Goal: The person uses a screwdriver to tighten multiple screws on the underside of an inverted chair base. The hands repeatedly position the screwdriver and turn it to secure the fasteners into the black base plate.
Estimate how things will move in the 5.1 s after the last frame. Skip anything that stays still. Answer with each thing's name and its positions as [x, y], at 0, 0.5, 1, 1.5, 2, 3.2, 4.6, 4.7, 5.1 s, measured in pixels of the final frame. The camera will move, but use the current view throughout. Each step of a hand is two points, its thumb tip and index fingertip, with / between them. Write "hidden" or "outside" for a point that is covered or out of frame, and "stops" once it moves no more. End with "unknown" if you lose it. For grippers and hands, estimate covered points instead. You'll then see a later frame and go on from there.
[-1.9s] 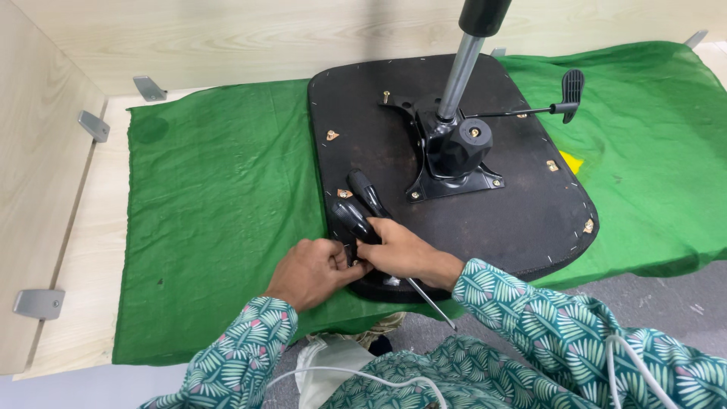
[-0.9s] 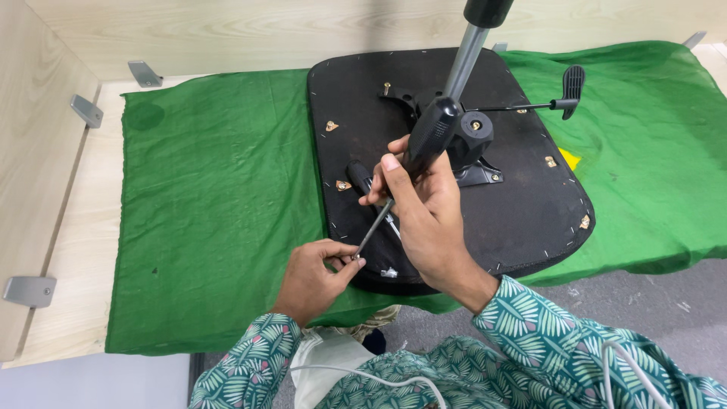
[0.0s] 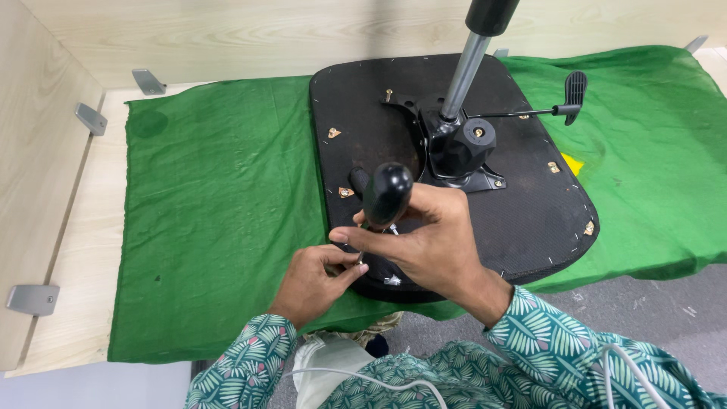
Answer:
long black-handled flathead screwdriver: [378, 214] [373, 188] [352, 190] hidden [397, 201] [388, 171] stops
short black-handled Phillips screwdriver: [392, 226] [392, 226] [392, 226] [392, 226] [392, 226] [386, 212] [364, 222] [364, 223] [370, 219]
right hand: [346, 236]/[364, 219] [361, 223]/[341, 181] [340, 232]/[350, 215] [358, 208]/[354, 168] [392, 196]/[405, 178] [386, 219]/[396, 190] [363, 237]/[373, 204] [361, 240]/[372, 205] [357, 241]/[367, 209]

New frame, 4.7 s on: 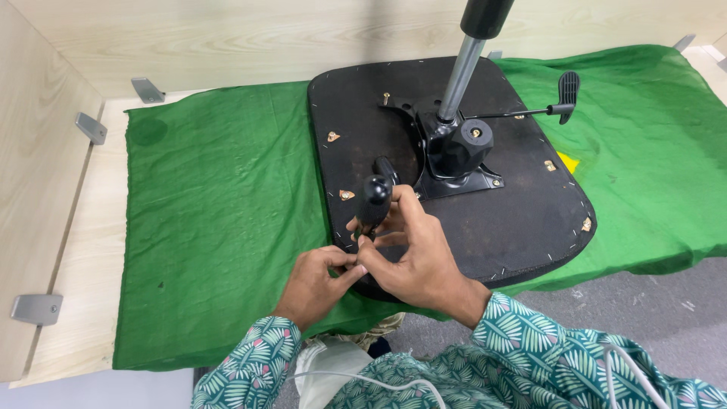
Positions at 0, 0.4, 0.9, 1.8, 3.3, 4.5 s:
short black-handled Phillips screwdriver: [369, 220] [368, 220] [353, 222] [374, 222] [363, 243] [388, 198]
right hand: [362, 241]/[372, 205] [358, 241]/[367, 210] [346, 246]/[353, 223] [361, 240]/[366, 197] [352, 261]/[359, 255] [364, 179]/[367, 170]

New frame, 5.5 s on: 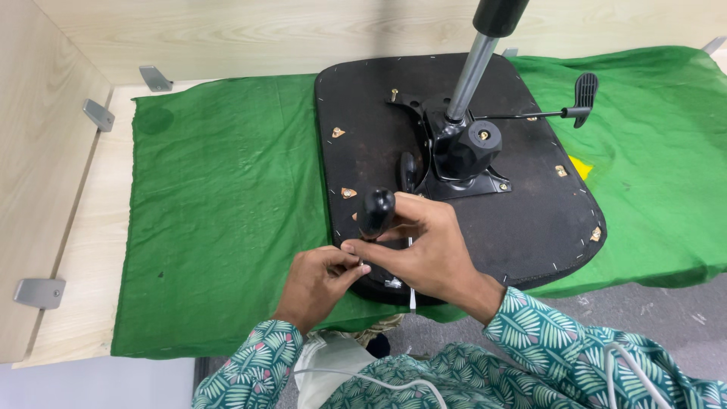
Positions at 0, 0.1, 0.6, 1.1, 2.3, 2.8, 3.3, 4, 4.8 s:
short black-handled Phillips screwdriver: [370, 227] [372, 228] [371, 230] [376, 215] [352, 233] [368, 221] [386, 215] [382, 153] [368, 146]
left hand: [366, 270]/[359, 264] [365, 272]/[359, 265] [365, 272]/[357, 265] [366, 273]/[358, 267] [364, 274]/[357, 268] [368, 272]/[358, 262] [370, 270]/[361, 262] [352, 213]/[342, 199] [354, 192]/[350, 190]
right hand: [353, 250]/[360, 224] [356, 248]/[360, 224] [357, 250]/[353, 248] [356, 241]/[354, 220] [344, 252]/[347, 210] [349, 238]/[355, 210] [375, 232]/[372, 191] [374, 158]/[378, 135] [358, 149]/[365, 124]

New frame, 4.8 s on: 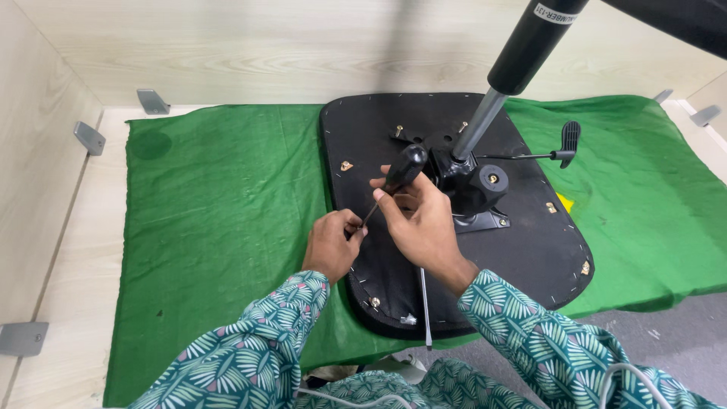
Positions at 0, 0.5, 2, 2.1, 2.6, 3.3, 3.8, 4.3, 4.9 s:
short black-handled Phillips screwdriver: [389, 191] [385, 191] [373, 180] [373, 184] [363, 179] [365, 207] [375, 204] [370, 209] [389, 172]
right hand: [379, 194]/[384, 169] [371, 195]/[370, 192] [365, 195]/[369, 166] [362, 194]/[365, 176] [356, 191]/[355, 160] [353, 217]/[362, 217] [355, 226]/[370, 218] [356, 224]/[370, 224] [367, 159]/[383, 172]

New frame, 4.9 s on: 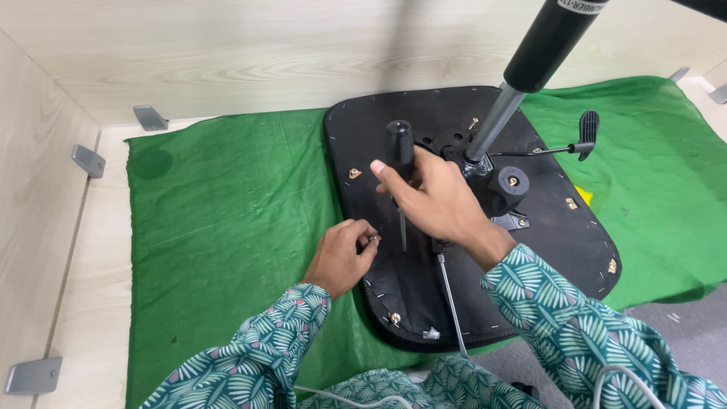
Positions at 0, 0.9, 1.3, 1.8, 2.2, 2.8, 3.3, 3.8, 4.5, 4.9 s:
short black-handled Phillips screwdriver: [401, 180] [384, 200] [393, 203] [389, 198] [390, 196] [400, 193] [408, 182] [406, 226] [405, 240] [405, 240]
right hand: [378, 169]/[395, 180] [368, 208]/[383, 192] [371, 205]/[376, 196] [377, 206]/[381, 191] [372, 191]/[386, 183] [382, 194]/[399, 179] [396, 174]/[404, 148] [393, 213]/[416, 186] [406, 211]/[433, 198] [423, 231]/[441, 194]

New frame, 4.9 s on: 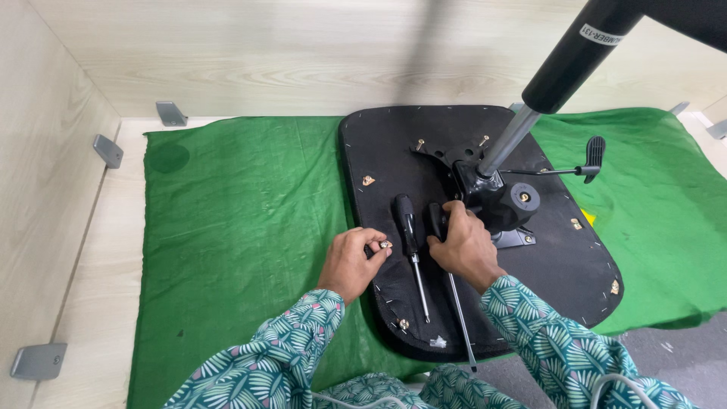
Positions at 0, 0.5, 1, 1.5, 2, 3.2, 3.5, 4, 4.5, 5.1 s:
long black-handled flathead screwdriver: [449, 270] [447, 208] [430, 191] [448, 201] [465, 199] [464, 192] [483, 185] [419, 218] [417, 230] [416, 236]
right hand: [431, 242]/[450, 208] [437, 168]/[458, 133] [425, 169]/[451, 129] [424, 174]/[455, 137] [416, 188]/[437, 162] [407, 184]/[421, 170] [434, 162]/[427, 135] [398, 225]/[404, 231] [397, 241]/[394, 233] [402, 246]/[399, 243]

